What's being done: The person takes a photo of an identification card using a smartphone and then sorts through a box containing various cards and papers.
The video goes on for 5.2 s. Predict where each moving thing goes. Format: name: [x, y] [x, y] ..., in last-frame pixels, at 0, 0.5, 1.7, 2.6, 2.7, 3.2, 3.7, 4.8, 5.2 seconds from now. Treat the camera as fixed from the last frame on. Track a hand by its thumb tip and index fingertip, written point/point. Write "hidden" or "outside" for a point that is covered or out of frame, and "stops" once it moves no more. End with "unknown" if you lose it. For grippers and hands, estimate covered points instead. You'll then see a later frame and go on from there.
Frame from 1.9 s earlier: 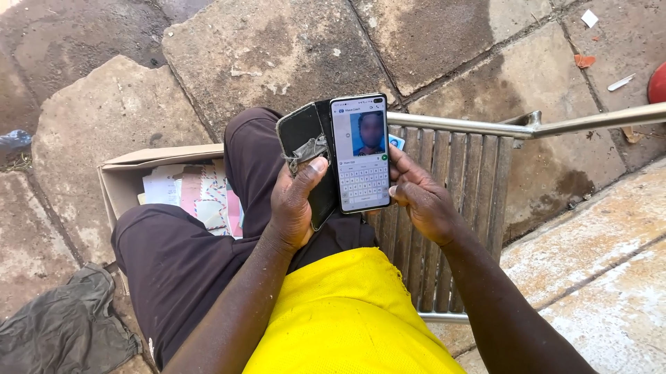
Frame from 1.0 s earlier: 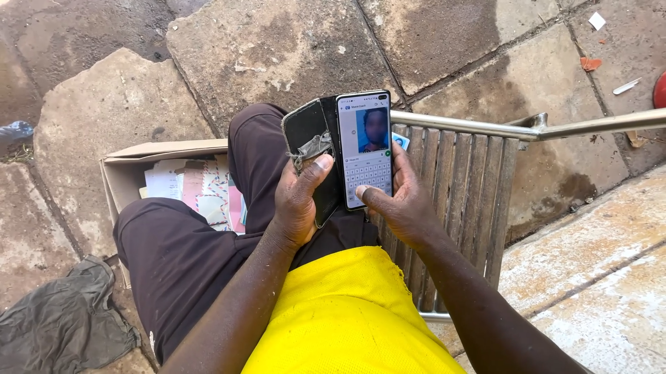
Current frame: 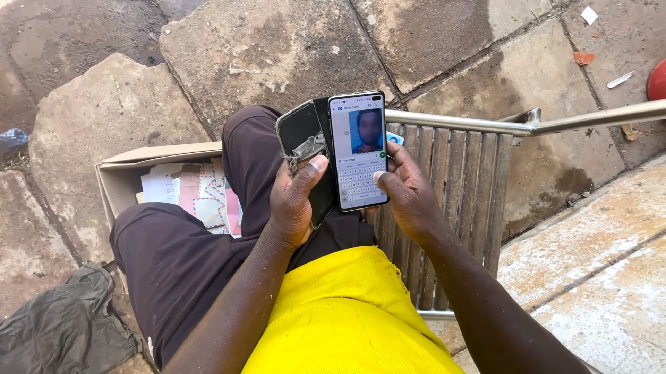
right hand: [381, 180]/[375, 142] [364, 179]/[370, 142] [367, 201]/[382, 139] [381, 181]/[374, 142] [381, 186]/[375, 143] [368, 202]/[385, 141] [381, 198]/[379, 141] [379, 198]/[381, 140] [384, 182]/[377, 142]

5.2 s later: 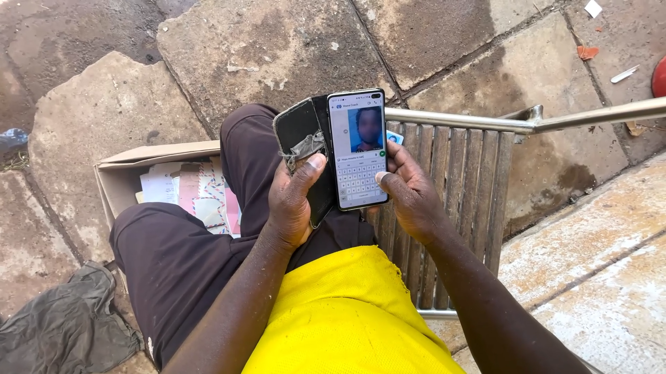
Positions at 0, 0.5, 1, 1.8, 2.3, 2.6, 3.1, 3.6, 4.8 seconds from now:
smartphone in black flip case: [347, 153] [348, 153] [350, 153] [346, 154] [293, 171] [313, 170] stops
left hand: [313, 157]/[314, 148] [313, 160]/[314, 145] [313, 160]/[315, 145] [315, 160]/[321, 139] [265, 177]/[273, 139] [284, 176]/[290, 140] [292, 172]/[287, 140] stops
right hand: [384, 180]/[376, 140] [393, 167]/[374, 144] [388, 161]/[370, 147] [387, 182]/[378, 140] [370, 203]/[348, 177] [376, 195]/[354, 162] [363, 221]/[353, 159] [363, 221]/[353, 158] [349, 225]/[356, 157]

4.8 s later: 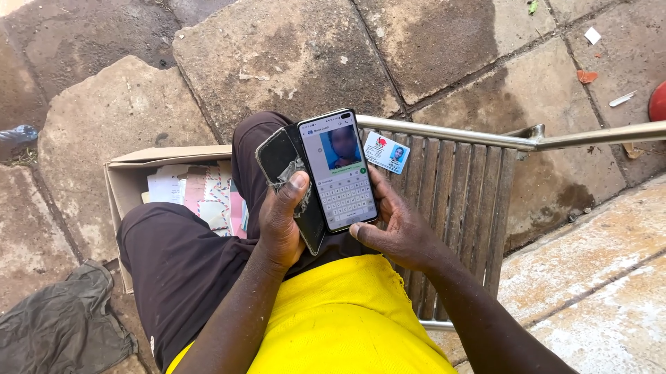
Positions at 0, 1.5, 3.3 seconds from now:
smartphone in black flip case: [327, 175] [282, 203] outside
white and blue ID card: [386, 153] [386, 152] outside
left hand: [303, 178]/[298, 148] [285, 198]/[294, 166] outside
right hand: [356, 232]/[365, 166] [377, 168]/[394, 139] outside

